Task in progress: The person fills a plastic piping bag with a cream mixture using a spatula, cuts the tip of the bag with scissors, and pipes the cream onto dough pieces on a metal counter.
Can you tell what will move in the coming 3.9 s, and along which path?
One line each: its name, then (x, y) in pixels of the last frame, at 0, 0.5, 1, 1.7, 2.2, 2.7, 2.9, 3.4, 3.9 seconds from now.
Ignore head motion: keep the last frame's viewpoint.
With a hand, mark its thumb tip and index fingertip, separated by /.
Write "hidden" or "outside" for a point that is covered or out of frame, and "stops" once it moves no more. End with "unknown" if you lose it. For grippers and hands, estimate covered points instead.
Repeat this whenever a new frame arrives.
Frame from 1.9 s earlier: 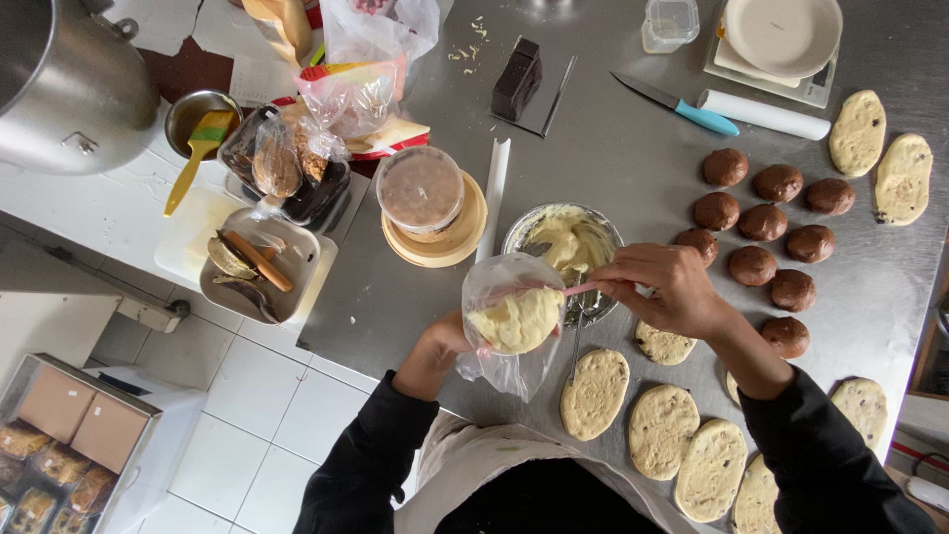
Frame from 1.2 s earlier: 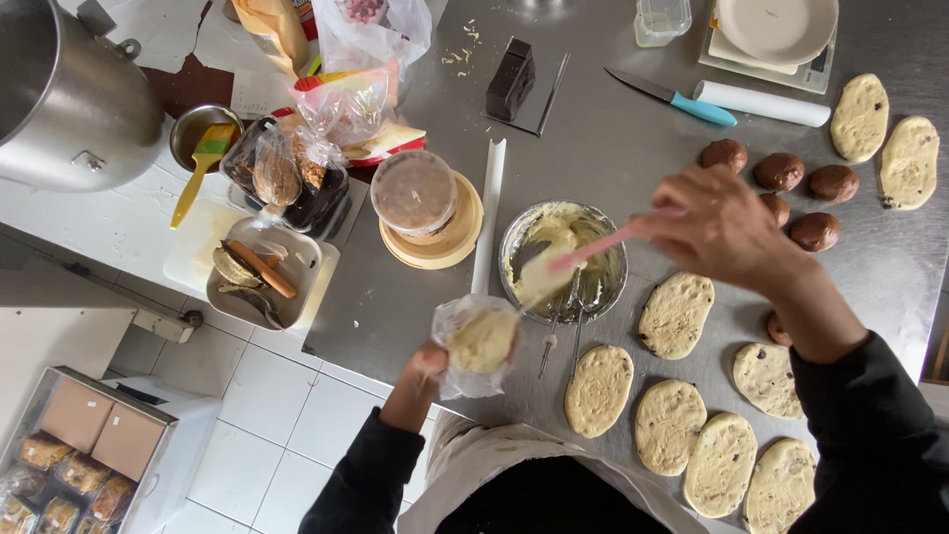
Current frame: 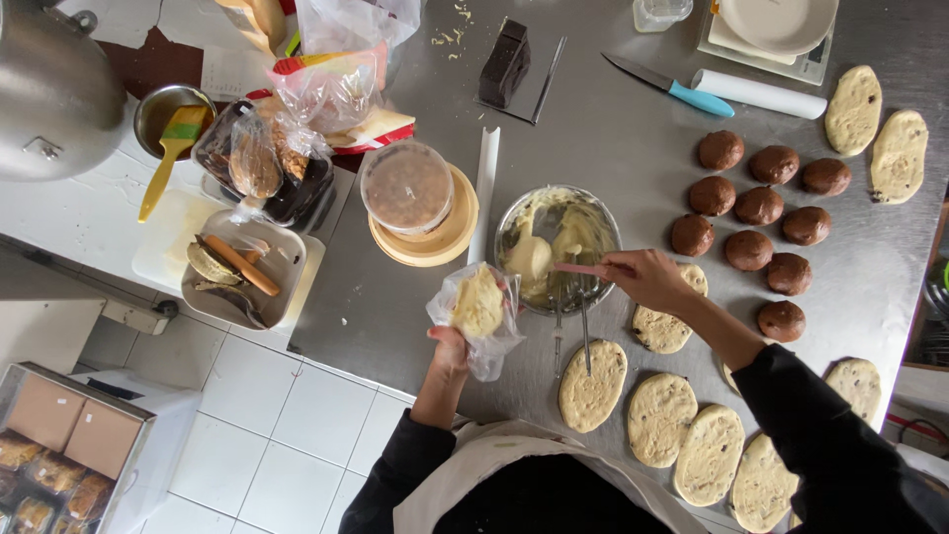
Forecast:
clear plastic piping bag with cream: (477, 311) (497, 308) (528, 322) (502, 311) (490, 302) (457, 284) (462, 278) (463, 284) (466, 289)
pink spatula: (569, 268) (601, 252) (603, 280) (609, 300) (612, 277) (622, 209) (676, 231) stops
left hand: (427, 333)/(489, 278) (404, 297)/(510, 257) (437, 321)/(564, 295) (419, 322)/(531, 261) (402, 327)/(510, 247) (365, 328)/(464, 236) (383, 302)/(454, 232) (409, 332)/(412, 280) (384, 364)/(390, 319)
right hand: (607, 275)/(606, 279) (644, 242)/(638, 238) (629, 254)/(620, 248) (673, 308)/(659, 304) (667, 264)/(674, 248) (649, 199)/(643, 189) (564, 252)/(538, 245) (540, 294)/(529, 297) (546, 299)/(542, 299)

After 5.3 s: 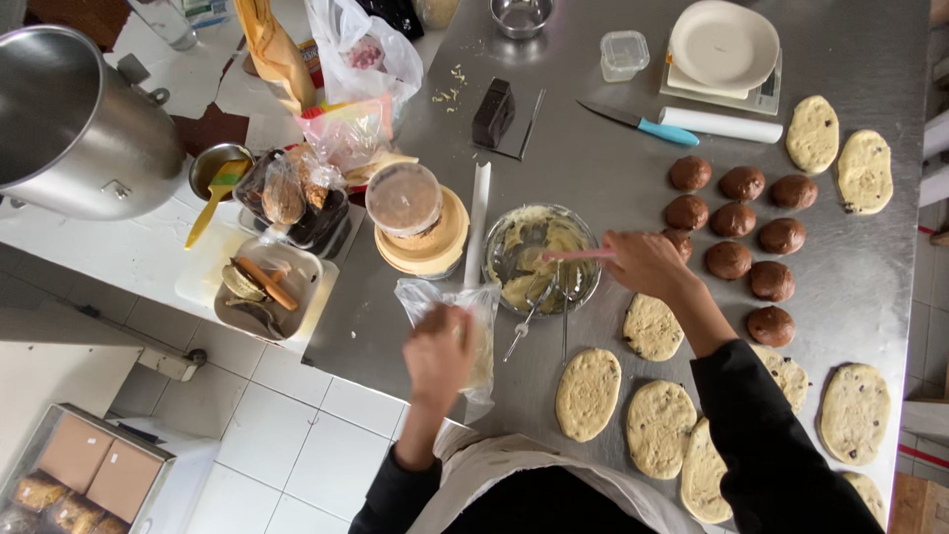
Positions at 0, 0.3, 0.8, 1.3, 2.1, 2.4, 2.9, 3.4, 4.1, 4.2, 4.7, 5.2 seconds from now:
pink spatula: (578, 255) (569, 262) (550, 286) (569, 272) (557, 283) (575, 254) (577, 280) (541, 270) (539, 220) (533, 220) (569, 275) (562, 285)
metal bowl of cream: (541, 260) (541, 260) (529, 249) (533, 250) (540, 247) (539, 244) (542, 242) (536, 239) stops
metal mixer beater with collar: (526, 314) (570, 302) (565, 250) stops
plain metal mixer beater: (566, 304) (580, 293) (575, 231) stops
left hand: (473, 308)/(459, 321) (582, 359)/(574, 354) (484, 233)/(475, 222) (497, 228)/(490, 227) (497, 241)/(489, 241) (494, 243)/(488, 246) (497, 246)/(489, 247) (490, 242)/(484, 243) (492, 249)/(487, 251) (492, 249)/(487, 251) (491, 249)/(485, 251) (487, 244)/(480, 243)
right hand: (606, 256)/(610, 251) (595, 265)/(602, 261) (593, 336)/(592, 328) (600, 309)/(601, 299) (596, 314)/(582, 298) (617, 279)/(603, 262) (609, 306)/(597, 295) (574, 298)/(566, 276) (578, 233)/(560, 234) (563, 228)/(544, 231) (618, 315)/(607, 292) (597, 306)/(589, 304)

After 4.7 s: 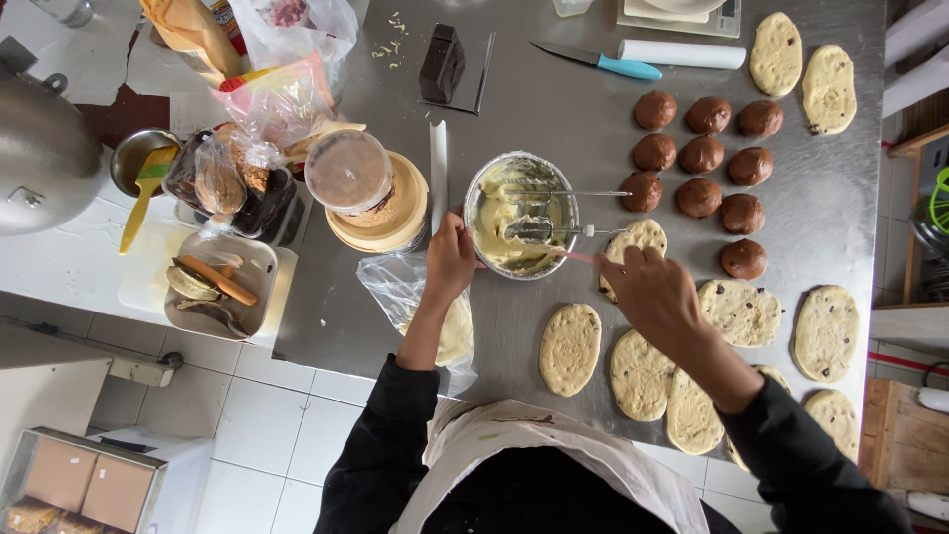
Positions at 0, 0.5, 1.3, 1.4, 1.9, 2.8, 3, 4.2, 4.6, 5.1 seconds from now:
clear plastic piping bag with cream: (449, 326) (449, 326) (449, 326) (449, 326) (449, 326) (464, 339) (465, 339) (495, 362) (480, 378) (484, 445)
pink spatula: (568, 254) (557, 257) (524, 236) (535, 224) (541, 237) (448, 349) (446, 373) (586, 277) (558, 380) (558, 380)
left hand: (470, 230)/(465, 233) (465, 225)/(457, 226) (456, 227)/(456, 231) (435, 242)/(437, 238) (420, 302)/(419, 301) (459, 363)/(453, 370) (480, 366)/(425, 364) (468, 371)/(467, 353) (475, 422)/(499, 396) (396, 513)/(441, 478)
right hand: (621, 275)/(605, 253) (594, 264)/(584, 263) (556, 259)/(543, 255) (572, 249)/(561, 241) (594, 240)/(577, 233) (497, 288)/(509, 295) (503, 327)/(498, 316) (633, 239)/(622, 234) (556, 335)/(536, 272) (540, 411)/(543, 402)

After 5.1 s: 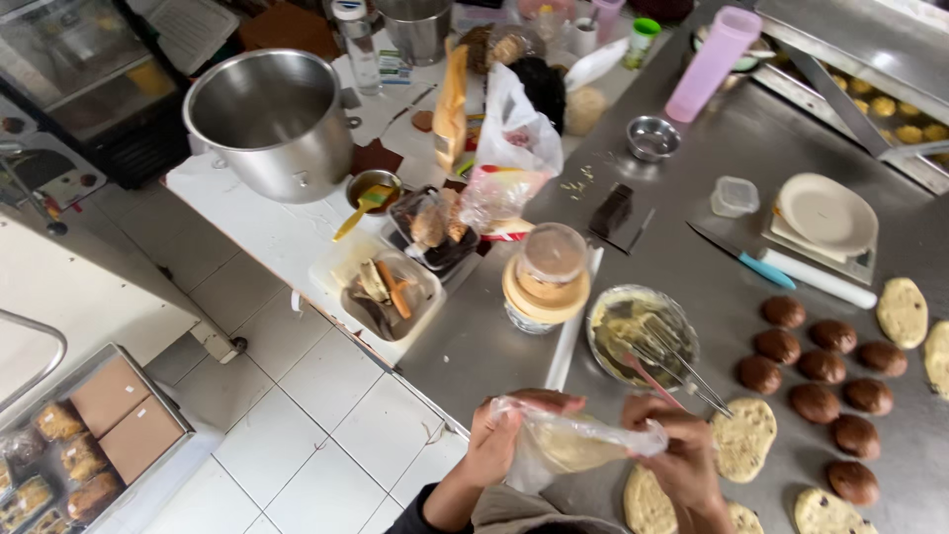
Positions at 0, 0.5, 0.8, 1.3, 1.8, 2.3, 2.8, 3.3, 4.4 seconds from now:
clear plastic piping bag with cream: (566, 442) (536, 491) (547, 469) outside outside outside outside outside outside
left hand: (515, 405)/(555, 411) (572, 496)/(576, 462) (584, 469)/(574, 478) (709, 517)/outside outside outside outside outside outside
right hand: (625, 449)/(629, 445) (554, 483)/(537, 466) (568, 470)/(583, 428) outside outside outside outside outside outside

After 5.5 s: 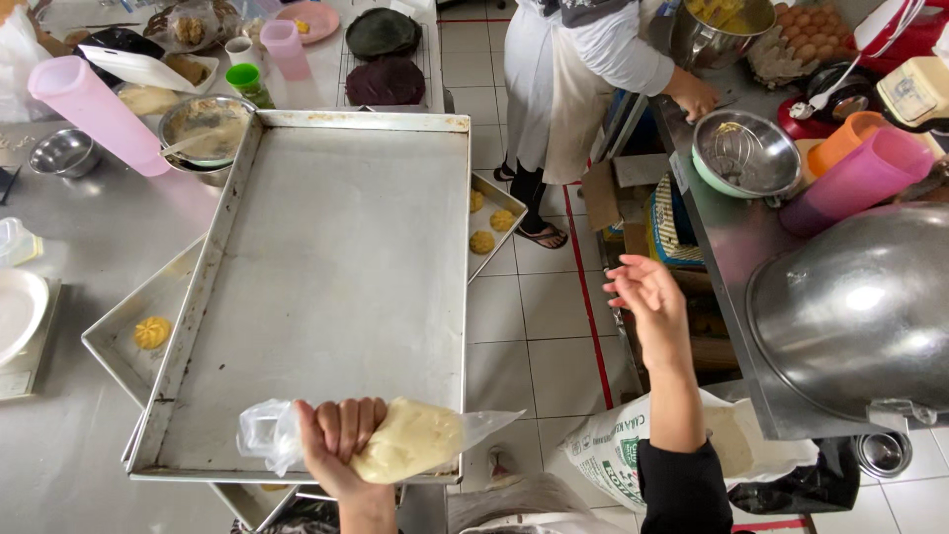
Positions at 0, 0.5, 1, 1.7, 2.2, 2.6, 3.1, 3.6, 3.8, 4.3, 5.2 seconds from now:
clear plastic piping bag with cream: (397, 439) (427, 442) outside outside outside hidden hidden hidden hidden hidden hidden
large scissors with gray and red handles: hidden (761, 84) (731, 264) outside outside outside hidden hidden hidden hidden hidden
left hand: (295, 405)/(332, 452) (327, 406)/(363, 456) outside outside outside outside unknown
right hand: (620, 279)/(622, 259) (715, 211)/(709, 212) (592, 174)/(602, 164) outside outside outside outside unknown

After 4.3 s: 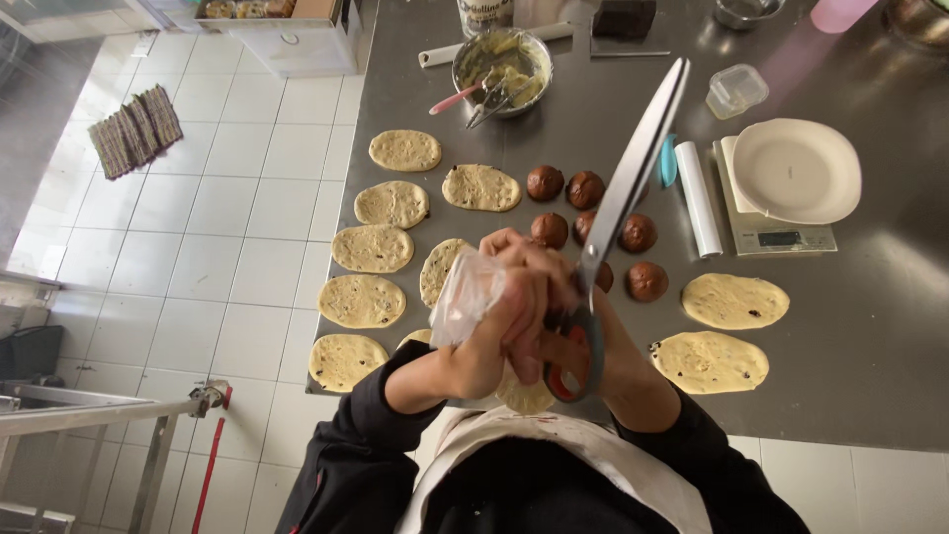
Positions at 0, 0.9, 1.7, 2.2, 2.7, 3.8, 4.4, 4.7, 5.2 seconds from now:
clear plastic piping bag with cream: (497, 338) (487, 375) (498, 276) (449, 266) (427, 274) (456, 295) (458, 298) (458, 299) (420, 296)
large scissors with gray and red handles: (596, 252) (531, 257) (545, 273) (451, 285) (607, 337) (578, 324) (579, 323) (605, 332) (816, 393)
left hand: (515, 294)/(529, 327) (542, 389)/(541, 332) (478, 288)/(493, 241) (449, 249)/(481, 254) (353, 269)/(385, 281) (362, 284)/(410, 311) (367, 286)/(412, 313) (368, 287)/(413, 312) (338, 296)/(380, 308)
right hand: (513, 341)/(536, 302) (511, 333)/(508, 307) (516, 318)/(527, 287) (472, 305)/(474, 300) (591, 362)/(618, 323) (547, 361)/(557, 335) (545, 364)/(560, 346) (586, 345)/(584, 346) (794, 411)/(825, 423)

